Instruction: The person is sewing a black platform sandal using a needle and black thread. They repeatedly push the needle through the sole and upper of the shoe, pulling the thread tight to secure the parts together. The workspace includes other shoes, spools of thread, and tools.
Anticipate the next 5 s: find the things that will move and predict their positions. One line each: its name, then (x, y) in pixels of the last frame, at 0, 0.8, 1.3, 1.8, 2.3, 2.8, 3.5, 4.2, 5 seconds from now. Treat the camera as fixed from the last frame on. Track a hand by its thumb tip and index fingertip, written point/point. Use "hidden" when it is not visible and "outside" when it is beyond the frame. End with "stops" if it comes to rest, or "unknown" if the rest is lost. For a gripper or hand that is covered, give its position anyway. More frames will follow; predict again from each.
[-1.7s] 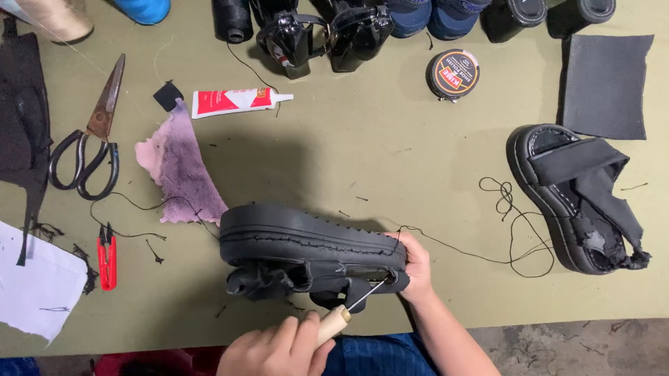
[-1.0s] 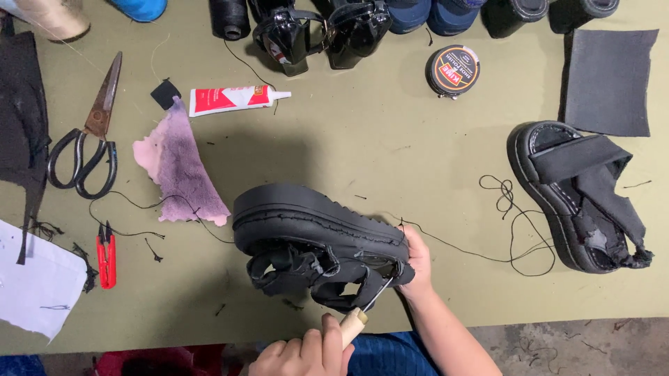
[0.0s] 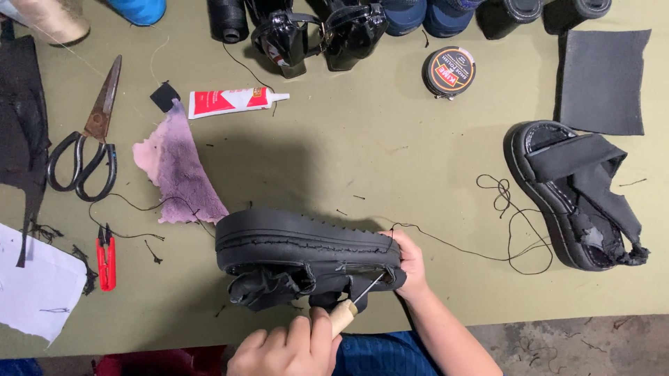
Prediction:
black platform sandal: (308, 258) (311, 254) (312, 235) (314, 230) (316, 229) stops
wooden-handled stitching awl: (343, 314) (336, 317) (341, 304) (347, 291) (350, 290) (356, 287) (354, 285) stops
left hand: (338, 321)/(314, 314) (333, 330)/(309, 334) (338, 318)/(324, 312) (345, 309)/(344, 295) (350, 307)/(349, 291) (354, 297)/(364, 308) (355, 298)/(352, 308) (349, 295)/(359, 302) (353, 291)/(360, 301)
right hand: (375, 259)/(377, 238) (377, 260)/(379, 237) (374, 257)/(384, 229) (375, 257)/(382, 225) (379, 254)/(383, 223) (381, 252)/(381, 223) (377, 255)/(376, 226) stops

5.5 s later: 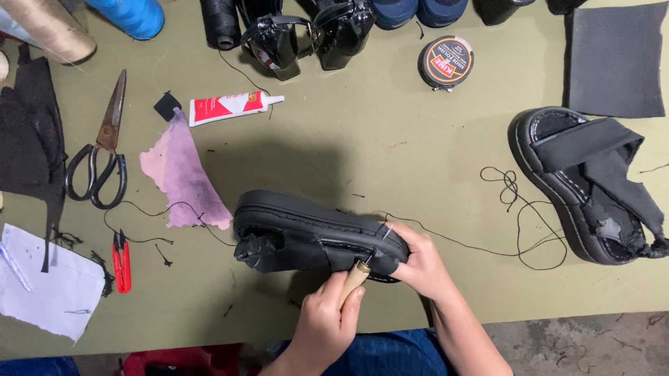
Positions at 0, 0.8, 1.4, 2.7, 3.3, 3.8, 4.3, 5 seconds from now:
black platform sandal: (319, 235) (298, 224) (294, 223) (299, 223) (298, 223) (299, 223) (299, 224) (310, 212)
wooden-handled stitching awl: (356, 277) (307, 271) (301, 271) (306, 270) (306, 269) (307, 270) (307, 269) (329, 251)
length of black thread: (498, 253) (487, 238) (445, 149) (419, 111) (402, 178) (432, 137) (450, 137) (405, 150)
left hand: (356, 292)/(354, 285) (304, 279)/(299, 277) (301, 279)/(290, 277) (305, 278)/(293, 277) (306, 279)/(293, 277) (307, 278)/(290, 278) (305, 277)/(290, 278) (328, 261)/(316, 266)
right hand: (372, 258)/(370, 228) (360, 250)/(356, 242) (429, 120)/(425, 141) (392, 66)/(380, 66) (360, 172)/(357, 161) (436, 92)/(430, 92) (479, 72)/(466, 86) (388, 136)/(379, 137)

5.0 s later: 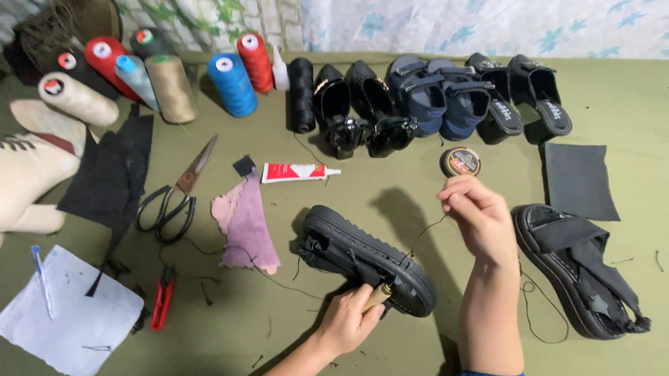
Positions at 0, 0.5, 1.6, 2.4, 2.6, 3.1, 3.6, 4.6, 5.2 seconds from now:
length of black thread: (442, 217) (437, 232) (428, 239) (431, 241) (430, 241) (434, 240) (448, 228) (501, 213) (506, 216)
right hand: (449, 198)/(442, 199) (432, 221)/(421, 215) (430, 234)/(434, 240) (433, 234)/(436, 236) (432, 235)/(440, 240) (438, 235)/(442, 238) (453, 218)/(455, 212) (573, 181)/(569, 186) (600, 183)/(587, 194)

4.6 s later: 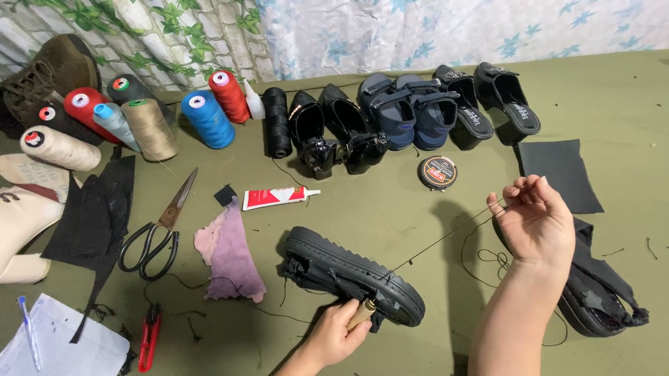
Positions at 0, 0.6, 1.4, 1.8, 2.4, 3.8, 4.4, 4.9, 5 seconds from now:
length of black thread: (479, 217) (485, 220) (490, 227) (431, 241) (406, 274) (420, 278) (477, 280) stops
right hand: (538, 178)/(535, 184) (563, 177)/(553, 190) (579, 179)/(569, 189) (436, 229)/(432, 227) (400, 277)/(405, 283) (412, 280)/(408, 280) (398, 304)/(408, 278) (401, 298)/(407, 273) (400, 298)/(407, 273)

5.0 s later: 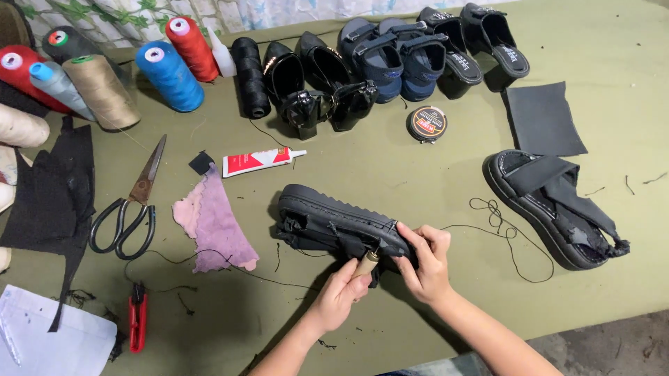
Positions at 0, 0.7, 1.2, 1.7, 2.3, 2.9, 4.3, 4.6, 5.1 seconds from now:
wooden-handled stitching awl: (366, 264) (364, 273) (364, 277) (355, 280) (347, 284) (347, 279) stops
left hand: (367, 274)/(358, 286) (364, 286)/(360, 298) (364, 290)/(365, 299) (357, 292)/(346, 299) (349, 296)/(338, 311) (350, 290)/(342, 304) (350, 289)/(341, 303) (351, 291)/(345, 303) (350, 289)/(346, 301)
right hand: (398, 251)/(404, 226) (398, 249)/(403, 227) (399, 249)/(400, 226) (401, 235)/(401, 213) (400, 234)/(401, 211) (378, 234)/(395, 220) (368, 240)/(383, 215) stops

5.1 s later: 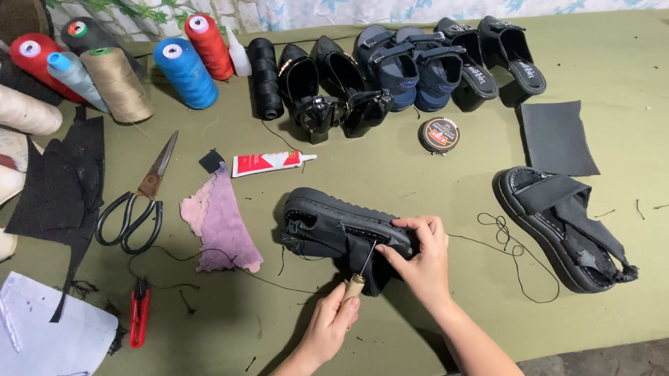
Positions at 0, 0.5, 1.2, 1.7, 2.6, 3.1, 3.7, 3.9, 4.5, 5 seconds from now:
left hand: (357, 298)/(352, 311) (356, 297)/(345, 311) (356, 295)/(343, 304) (356, 294)/(344, 305) (358, 296)/(344, 306) (358, 298)/(344, 307) (357, 298)/(342, 306) (358, 299)/(343, 308) (346, 297)/(332, 307) (353, 297)/(338, 307)

